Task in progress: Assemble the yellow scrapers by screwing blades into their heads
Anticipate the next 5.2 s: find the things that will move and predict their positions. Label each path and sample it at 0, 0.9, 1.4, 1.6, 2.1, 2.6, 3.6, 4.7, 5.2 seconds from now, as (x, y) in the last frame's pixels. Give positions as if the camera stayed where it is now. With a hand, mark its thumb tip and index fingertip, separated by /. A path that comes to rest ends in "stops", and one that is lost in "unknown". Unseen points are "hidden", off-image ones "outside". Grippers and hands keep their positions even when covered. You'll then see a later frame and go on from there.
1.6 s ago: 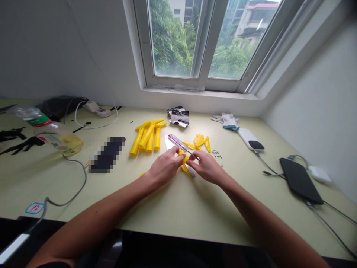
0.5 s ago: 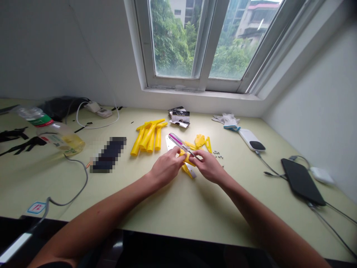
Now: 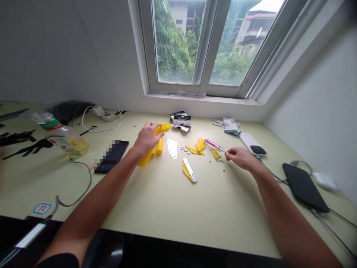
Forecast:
screwdriver with clear purple handle: (220, 149) (226, 151) (232, 143) (233, 143) (221, 140) (215, 138) (227, 140) (221, 143) (220, 145)
yellow scraper handle: (152, 146) (158, 141) stops
metal scraper blade: (190, 170) (190, 170) (190, 170) (190, 170) (190, 170) (190, 170) (194, 174) (177, 148) (176, 147)
yellow plastic clamp plate: (215, 153) (215, 153) (215, 153) (222, 153) (218, 149) (209, 147) stops
yellow plastic clamp plate: (192, 150) (192, 150) (195, 151) (196, 151) (199, 151) (200, 149) (200, 151) stops
left hand: (163, 134)/(162, 127) (152, 129)/(150, 128) (202, 151)/(204, 144) (223, 155)/(223, 148) (197, 155)/(202, 150) (196, 150)/(205, 145) (193, 187)/(198, 167) (178, 155)/(184, 137) (199, 190)/(193, 159)
right hand: (227, 156)/(227, 160) (229, 159)/(231, 161) (231, 149)/(232, 152) (232, 148)/(232, 150) (219, 144)/(220, 146) (214, 143)/(216, 144) (228, 146)/(228, 146) (223, 150)/(224, 152) (221, 151)/(222, 153)

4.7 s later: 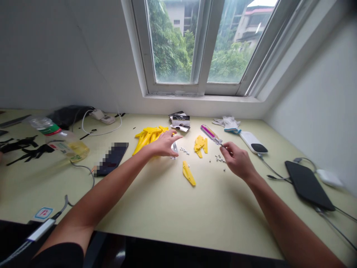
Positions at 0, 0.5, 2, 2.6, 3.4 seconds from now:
yellow plastic clamp plate: (189, 174) (189, 176) (200, 149) stops
left hand: (177, 155)/(182, 137) (198, 190)/(192, 159) (200, 159)/(206, 154) (188, 183)/(194, 164) (194, 175)/(198, 162)
right hand: (221, 149)/(222, 151) (220, 150)/(221, 152) (223, 147)/(225, 150) (224, 147)/(225, 150) (215, 143)/(216, 145)

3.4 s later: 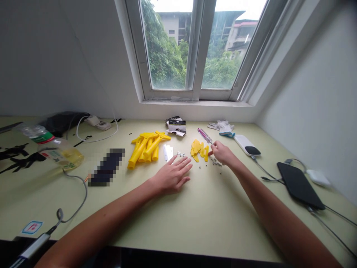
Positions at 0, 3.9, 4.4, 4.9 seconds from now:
screwdriver with clear purple handle: (211, 142) (248, 175) (247, 174) (245, 173)
right hand: (210, 146)/(211, 149) (233, 157)/(231, 156) (215, 150)/(212, 149) (162, 138)/(164, 136)

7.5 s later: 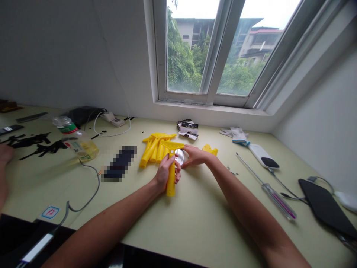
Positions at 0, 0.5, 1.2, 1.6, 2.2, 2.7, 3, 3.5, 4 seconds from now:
yellow scraper handle: (171, 170) (178, 183) (179, 189) (178, 189) (179, 189) (179, 188) (179, 190) (179, 190) (172, 195)
metal scraper blade: (180, 156) (201, 150) (202, 170) (203, 171) (203, 168) (200, 162) (199, 162) (198, 162) (189, 165)
left hand: (176, 156)/(177, 158) (190, 172)/(192, 173) (194, 181)/(196, 183) (194, 182)/(197, 183) (194, 180)/(197, 181) (194, 179)/(196, 178) (194, 179)/(194, 179) (193, 179)/(193, 179) (193, 166)/(190, 173)
right hand: (182, 168)/(176, 149) (207, 162)/(195, 135) (213, 181)/(191, 160) (214, 183)/(193, 160) (203, 170)/(192, 159) (201, 166)/(192, 149) (201, 167)/(201, 167) (200, 164)/(197, 165) (195, 169)/(191, 169)

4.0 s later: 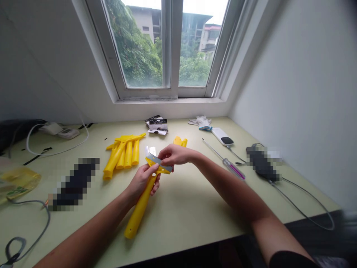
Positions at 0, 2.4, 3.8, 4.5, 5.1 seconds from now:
yellow scraper handle: (144, 197) (153, 185) (150, 182) stops
metal scraper blade: (160, 162) (161, 156) (157, 152) (156, 153) (158, 155)
yellow plastic clamp plate: hidden hidden (179, 144) (171, 138) (161, 148)
left hand: (159, 162)/(159, 170) (157, 156)/(159, 163) (156, 150)/(158, 158) stops
right hand: (162, 165)/(159, 165) (154, 147)/(145, 140) (181, 140)/(181, 140) (177, 136)/(173, 132) (165, 151)/(163, 150)

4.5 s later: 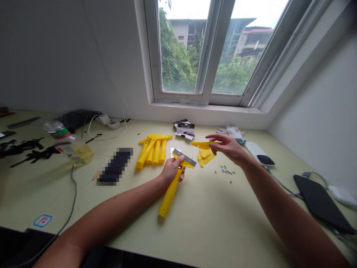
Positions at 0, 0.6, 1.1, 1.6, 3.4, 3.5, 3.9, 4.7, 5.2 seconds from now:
yellow scraper handle: (173, 185) (174, 186) (176, 184) (174, 188) (175, 188) (175, 189) (175, 187) (175, 190) (177, 198)
yellow plastic clamp plate: (201, 146) (190, 154) (187, 159) (186, 162) (185, 163) (185, 162) (183, 160) (186, 162) (191, 170)
small metal screw: hidden hidden hidden hidden hidden hidden (206, 163) (195, 156) (187, 164)
left hand: (185, 155)/(184, 164) (187, 157)/(185, 164) (187, 160)/(187, 165) (188, 160)/(186, 166) (189, 162)/(186, 167) (188, 162)/(186, 166) (186, 160)/(183, 164) (189, 162)/(186, 168) (196, 171)/(192, 177)
right hand: (210, 145)/(204, 140) (195, 157)/(192, 156) (190, 159)/(188, 160) (190, 158)/(189, 159) unknown

